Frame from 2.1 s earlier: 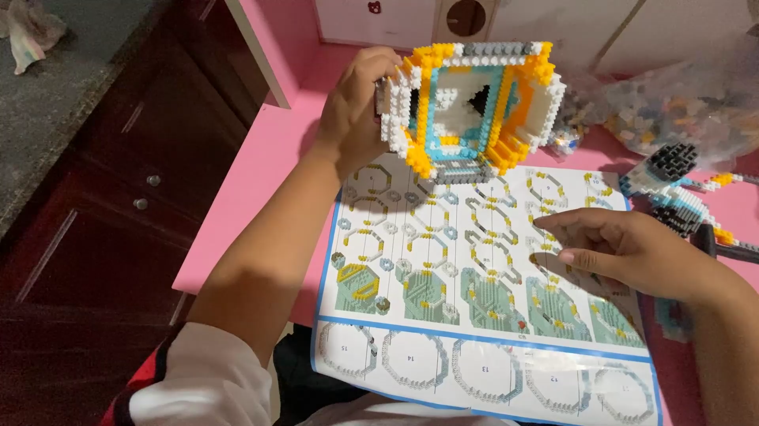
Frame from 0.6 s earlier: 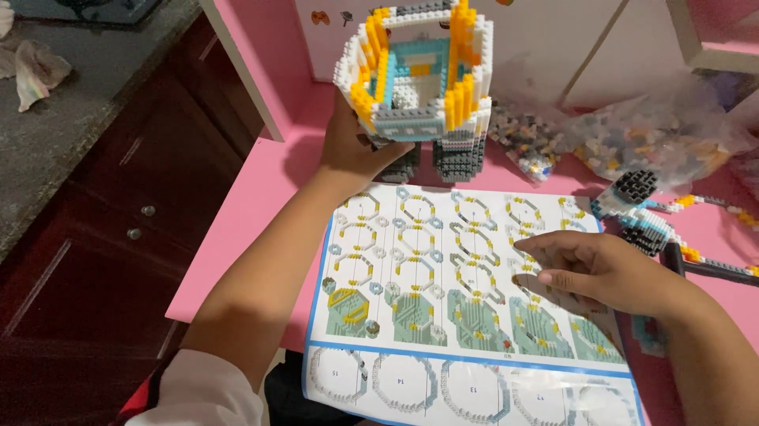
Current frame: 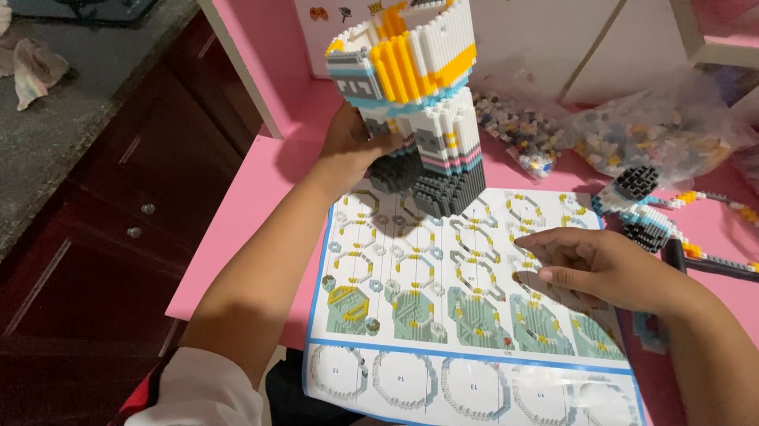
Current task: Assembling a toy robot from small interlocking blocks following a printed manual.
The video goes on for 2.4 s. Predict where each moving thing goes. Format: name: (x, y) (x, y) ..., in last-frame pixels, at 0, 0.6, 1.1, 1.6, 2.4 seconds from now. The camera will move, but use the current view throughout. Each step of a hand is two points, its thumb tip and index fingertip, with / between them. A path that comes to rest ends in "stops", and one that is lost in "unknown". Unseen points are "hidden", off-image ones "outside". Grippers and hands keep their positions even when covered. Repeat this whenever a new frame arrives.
partly built block robot body with legs: (415, 106) (429, 107) (431, 105) (426, 98) (419, 94)
left hand: (405, 133)/(396, 97) (410, 138)/(384, 93) (415, 137)/(366, 124) (412, 128)/(364, 117) (404, 129)/(341, 88)

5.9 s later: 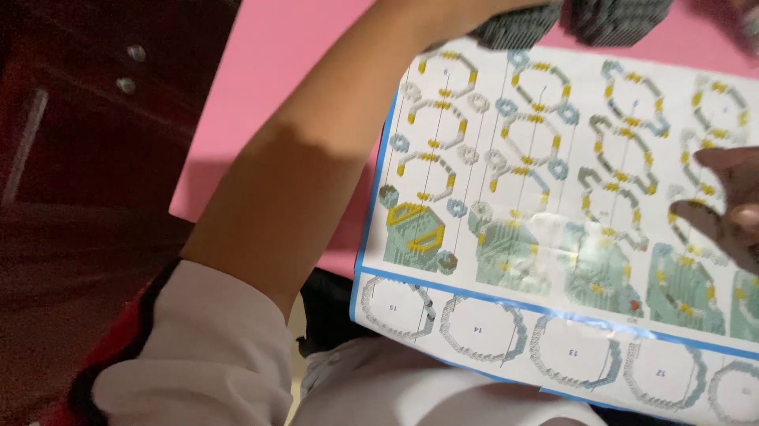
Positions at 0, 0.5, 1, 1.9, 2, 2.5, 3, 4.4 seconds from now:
right hand: (703, 213)/(701, 162) (704, 212)/(675, 159) (706, 212)/(667, 165) (703, 211)/(666, 162) (704, 212)/(666, 164) (712, 214)/(673, 162) (715, 206)/(683, 151) (709, 213)/(672, 166)

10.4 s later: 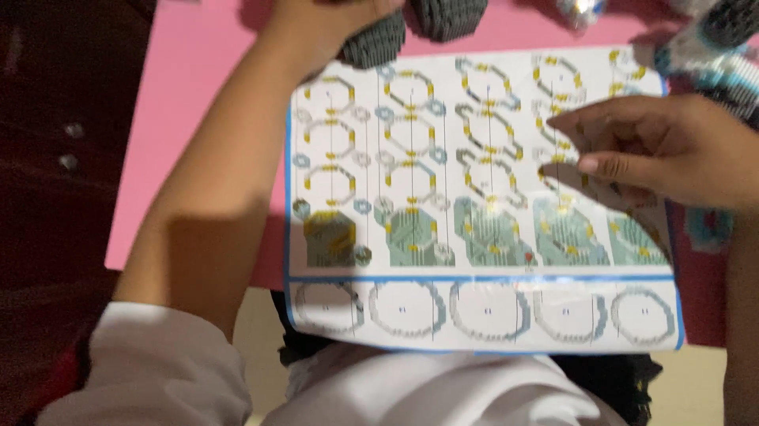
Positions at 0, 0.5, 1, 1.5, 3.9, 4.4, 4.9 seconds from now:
partly built block robot body with legs: (409, 24) outside outside outside (407, 29) stops
left hand: (398, 5)/outside (407, 16)/outside (407, 16)/outside (373, 13)/outside (377, 4)/outside unknown
right hand: (585, 170)/(549, 122) (587, 174)/(548, 140) (587, 173)/(548, 139) (583, 174)/(551, 135) (583, 172)/(547, 132) (584, 165)/(551, 125) (537, 297)/(498, 187)

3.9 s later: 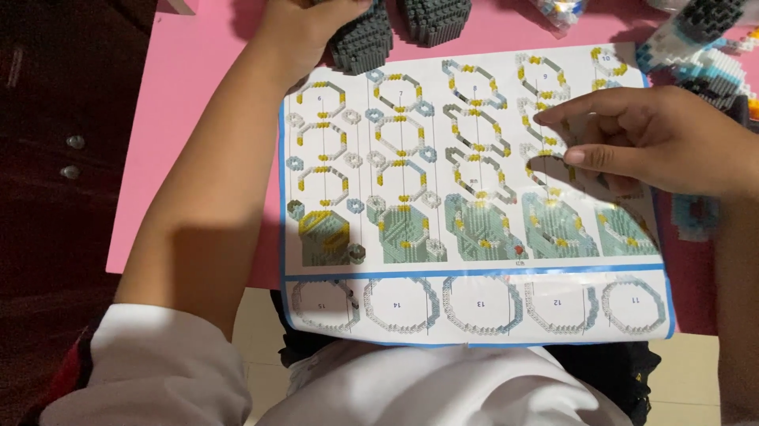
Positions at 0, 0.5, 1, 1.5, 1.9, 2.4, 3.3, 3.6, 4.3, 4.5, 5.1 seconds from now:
partly built block robot body with legs: (397, 26) (399, 26) (400, 26) (362, 28) (392, 42) (432, 35) (489, 26) (489, 26) outside outside outside
right hand: (575, 161)/(538, 123) (576, 154)/(542, 116) (534, 286)/(492, 179) (599, 187)/(523, 156) (607, 178)/(519, 147) (593, 171)/(523, 141) (579, 163)/(528, 137) (575, 166)/(525, 141) (572, 168)/(517, 142) stops

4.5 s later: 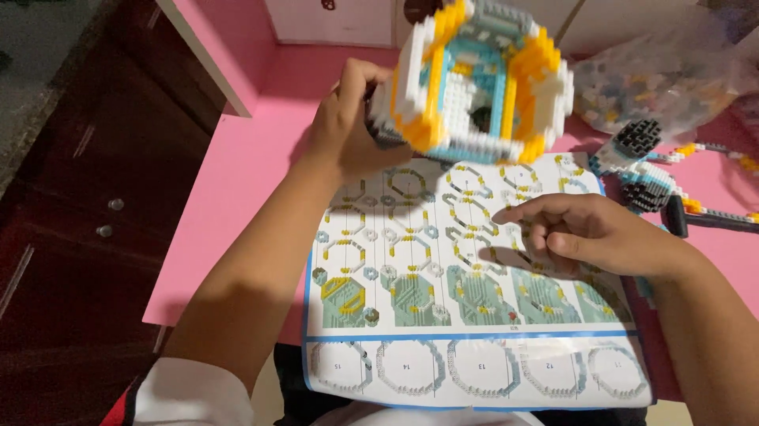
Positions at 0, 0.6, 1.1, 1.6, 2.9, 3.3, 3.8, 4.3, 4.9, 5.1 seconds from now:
partly built block robot body with legs: (474, 90) (477, 100) (432, 81) (431, 85) (430, 127) stops
left hand: (411, 144)/(382, 85) (420, 154)/(397, 83) (414, 133)/(375, 74) (412, 129)/(380, 78) (409, 127)/(374, 92) (408, 129)/(381, 93) (408, 127)/(385, 102) (409, 128)/(378, 96) stops

